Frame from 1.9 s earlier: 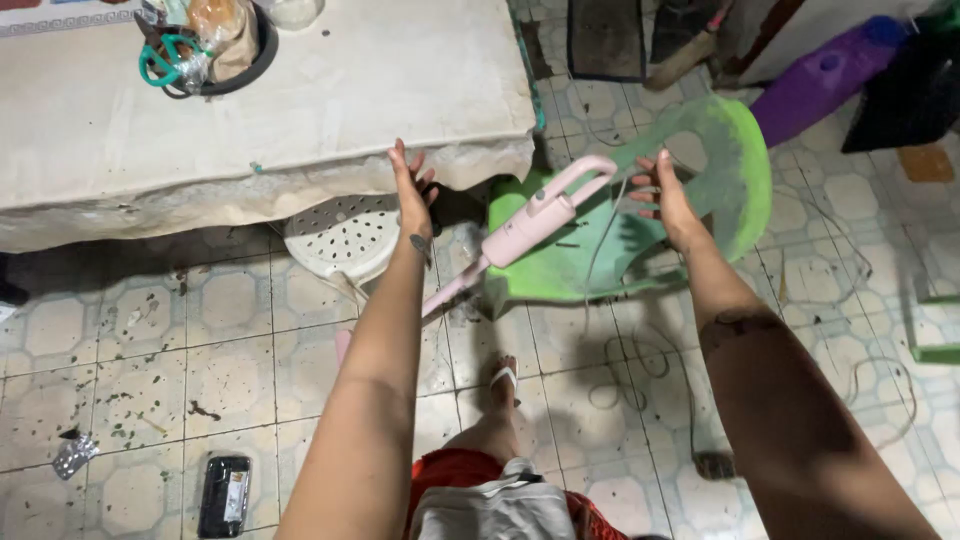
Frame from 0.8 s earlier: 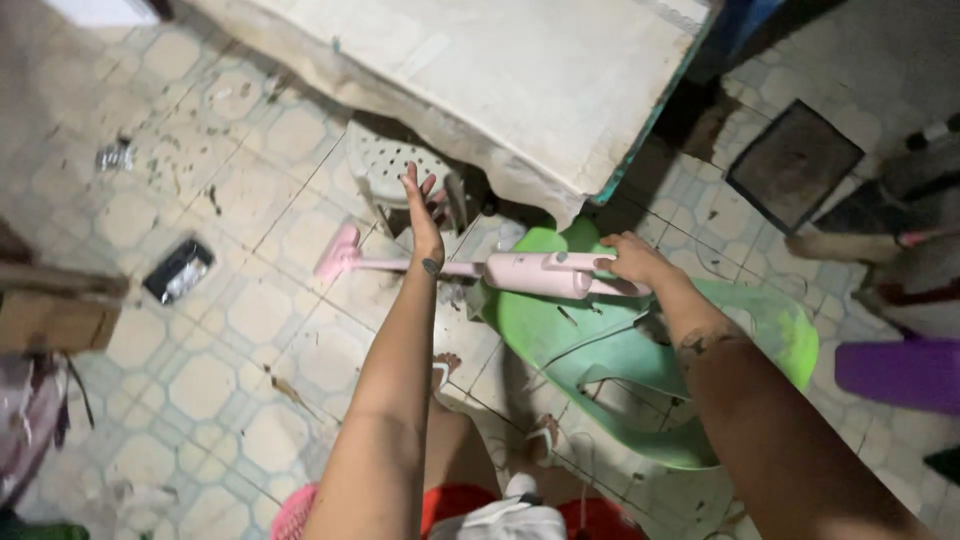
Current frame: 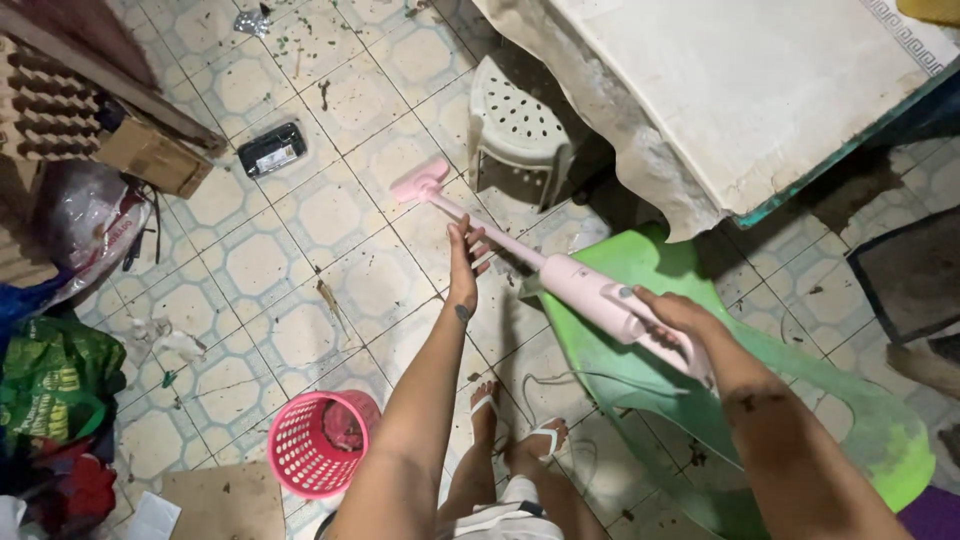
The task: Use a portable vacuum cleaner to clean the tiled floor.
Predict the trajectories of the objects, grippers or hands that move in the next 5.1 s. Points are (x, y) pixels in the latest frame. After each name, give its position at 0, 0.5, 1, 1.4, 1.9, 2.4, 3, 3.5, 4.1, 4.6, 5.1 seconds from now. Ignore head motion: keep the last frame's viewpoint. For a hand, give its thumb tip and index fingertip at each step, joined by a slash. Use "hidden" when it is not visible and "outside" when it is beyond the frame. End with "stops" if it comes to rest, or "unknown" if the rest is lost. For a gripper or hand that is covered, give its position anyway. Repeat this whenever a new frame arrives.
pink stick vacuum cleaner: (561, 276) (500, 284) (504, 356) (538, 429) (549, 448) (548, 459) (535, 434) (514, 437) (541, 466) (580, 528) (591, 505)
left hand: (449, 229)/(464, 217) (530, 295)/(547, 325) (541, 357)/(542, 366) (571, 421)/(564, 431) (582, 456)/(589, 446) (586, 471)/(571, 465) (579, 440)/(575, 443) (572, 441)/(558, 466) (548, 451)/(545, 486) (586, 464)/(581, 466) (608, 452)/(587, 456)
right hand: (635, 288)/(647, 328) (566, 301)/(562, 341) (556, 371)/(560, 407) (593, 441)/(589, 470) (591, 448)/(604, 484) (597, 464)/(611, 508) (579, 438)/(601, 482) (571, 422)/(577, 460) (611, 513)/(612, 509) outside outside

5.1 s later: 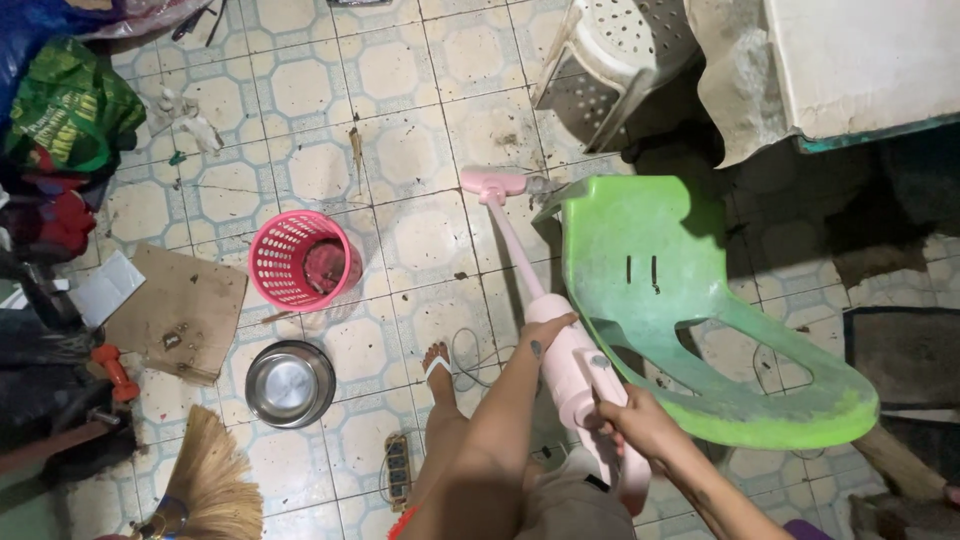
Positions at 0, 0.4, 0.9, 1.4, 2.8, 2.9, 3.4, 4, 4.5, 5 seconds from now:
pink stick vacuum cleaner: (549, 315) (541, 297) (515, 259) (466, 239) (550, 274) (543, 264) (492, 242) (504, 240) (501, 233) (491, 228)
crumpled grey wad of litter: (543, 189) (543, 189) (543, 189) (543, 189) (526, 133) (516, 124) (448, 104) (437, 95) (430, 85) (422, 76)
left hand: (575, 315)/(550, 327) (568, 303)/(524, 314) (537, 268)/(508, 281) (486, 246)/(462, 263) (572, 286)/(535, 293) (564, 276)/(539, 283) (513, 250)/(491, 261) (526, 251)/(502, 266) (523, 240)/(503, 263) (512, 241)/(487, 260)
right hand: (598, 409)/(597, 410) (579, 382)/(582, 381) (539, 339)/(541, 344) (500, 318)/(505, 311) (581, 372)/(580, 362) (576, 357)/(578, 352) (535, 323)/(532, 315) (543, 322)/(539, 309) (535, 311)/(530, 301) (518, 311)/(515, 297)

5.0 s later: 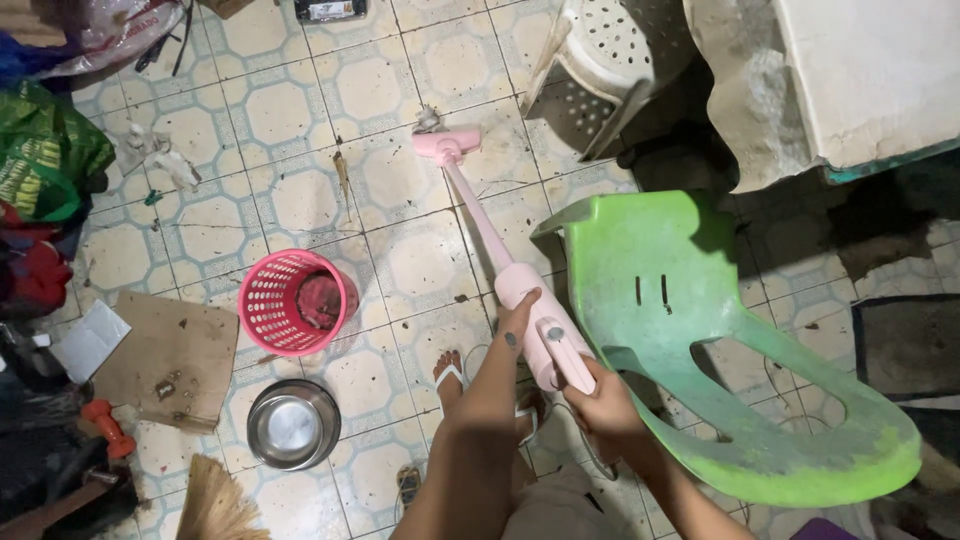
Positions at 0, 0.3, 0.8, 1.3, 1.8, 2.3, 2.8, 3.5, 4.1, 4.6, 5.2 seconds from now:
pink stick vacuum cleaner: (518, 285) (506, 271) (490, 257) (490, 252) (488, 251) (495, 263) (504, 281) (565, 360) (573, 369) (557, 367) (545, 363)
crumpled grey wad of litter: (427, 120) (412, 102) (414, 110) stops
left hand: (538, 290)/(510, 305) (527, 280)/(496, 291) (509, 263)/(490, 274) (507, 263)/(494, 273) (508, 258)/(476, 274) (514, 272)/(483, 278) (520, 292)/(496, 292) (590, 369)/(551, 368) (583, 373)/(558, 367) (611, 400)/(548, 400) (583, 397)/(558, 400)
right hand: (565, 392)/(557, 373) (554, 382)/(551, 353) (524, 308)/(522, 333) (510, 304)/(520, 330) (530, 285)/(520, 323) (535, 301)/(540, 335) (544, 334)/(544, 363) (607, 446)/(623, 463) (622, 451)/(645, 454) (625, 417)/(607, 436) (579, 471)/(583, 429)

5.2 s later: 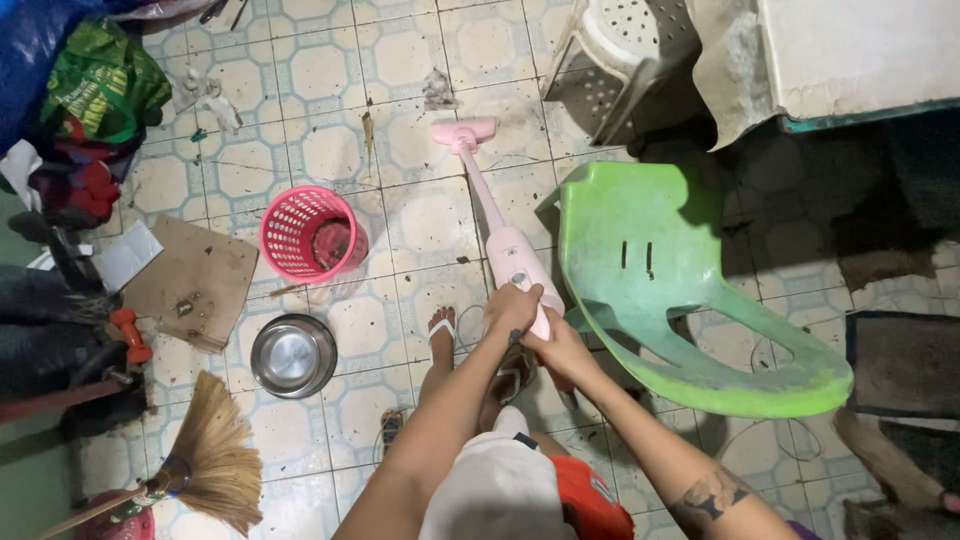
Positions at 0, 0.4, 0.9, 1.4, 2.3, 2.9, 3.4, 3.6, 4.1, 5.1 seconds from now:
pink stick vacuum cleaner: (509, 249) (510, 246) (500, 253) (501, 233) (516, 222) (525, 223) (522, 224) (522, 225) (526, 232) (480, 214)
left hand: (539, 286)/(519, 297) (500, 237)/(490, 266) (518, 251)/(515, 268) (518, 231)/(525, 252) (545, 240)/(543, 252) (557, 242)/(510, 252) (569, 243)/(498, 244) (555, 245)/(499, 244) (533, 242)/(538, 259) (488, 222)/(507, 235)
right hand: (523, 334)/(534, 310) (544, 322)/(547, 317) (549, 350)/(546, 338) (540, 319)/(537, 300) (554, 246)/(548, 282) (564, 241)/(561, 283) (563, 263)/(570, 281) (572, 262)/(570, 281) (588, 310)/(586, 309) (543, 287)/(544, 284)

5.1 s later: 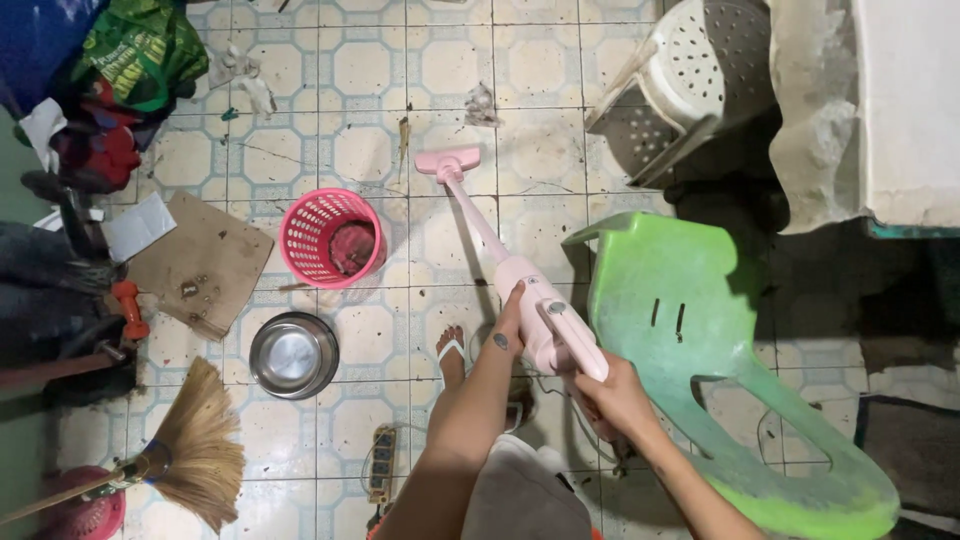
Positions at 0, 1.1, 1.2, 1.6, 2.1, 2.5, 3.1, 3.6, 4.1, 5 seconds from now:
pink stick vacuum cleaner: (516, 278) (436, 151) (435, 153) (452, 191) (436, 157) (414, 115) (418, 116) (412, 132) (393, 108) (421, 118)
left hand: (522, 281)/(539, 293) (444, 166)/(466, 186) (442, 169)/(462, 189) (464, 209)/(481, 230) (445, 171)/(462, 193) (434, 134)/(419, 164) (439, 139)/(432, 167) (430, 161)/(433, 178) (415, 130)/(411, 152) (440, 146)/(430, 164)
right hand: (579, 378)/(579, 374) (462, 214)/(465, 212) (459, 214)/(464, 214) (495, 271)/(498, 262) (467, 222)/(471, 218) (436, 166)/(436, 172) (433, 169)/(433, 171) (440, 199)/(443, 199) (422, 161)/(420, 169) (455, 184)/(455, 190)

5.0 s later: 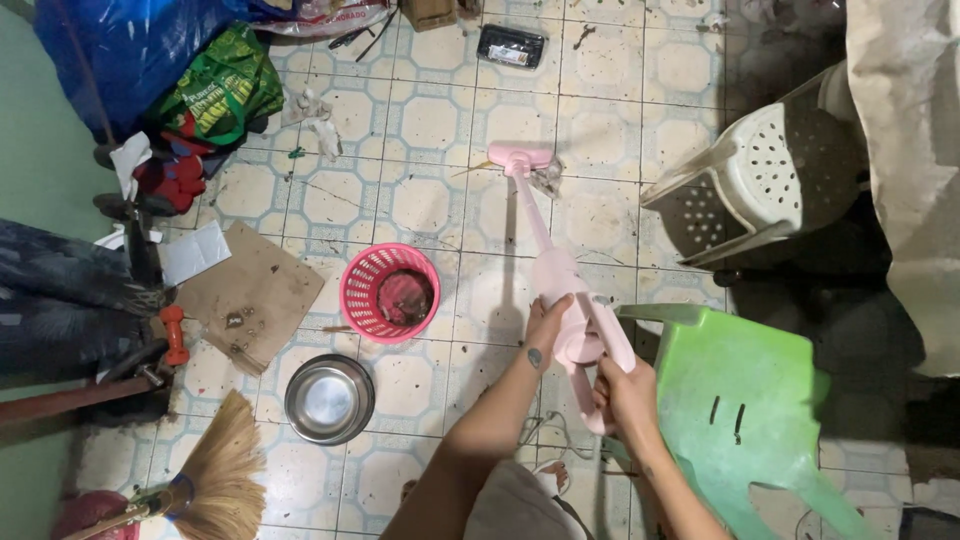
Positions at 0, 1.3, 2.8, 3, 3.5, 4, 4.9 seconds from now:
pink stick vacuum cleaner: (557, 270) (534, 235) (566, 353) (594, 380) (615, 411) (616, 407) (615, 361)
crumpled grey wad of litter: (546, 179) (546, 179) (546, 179) (566, 198) (569, 213) (575, 220) (585, 196)
left hand: (571, 297)/(545, 298) (553, 259)/(520, 270) (582, 360)/(547, 384) (616, 405)/(581, 410) (632, 431)/(587, 428) (630, 424)/(596, 426) (625, 373)/(594, 378)
right hand: (602, 360)/(602, 366) (578, 298)/(578, 313) (625, 489)/(624, 477) outside/(653, 523) outside outside (650, 484)/(650, 477)

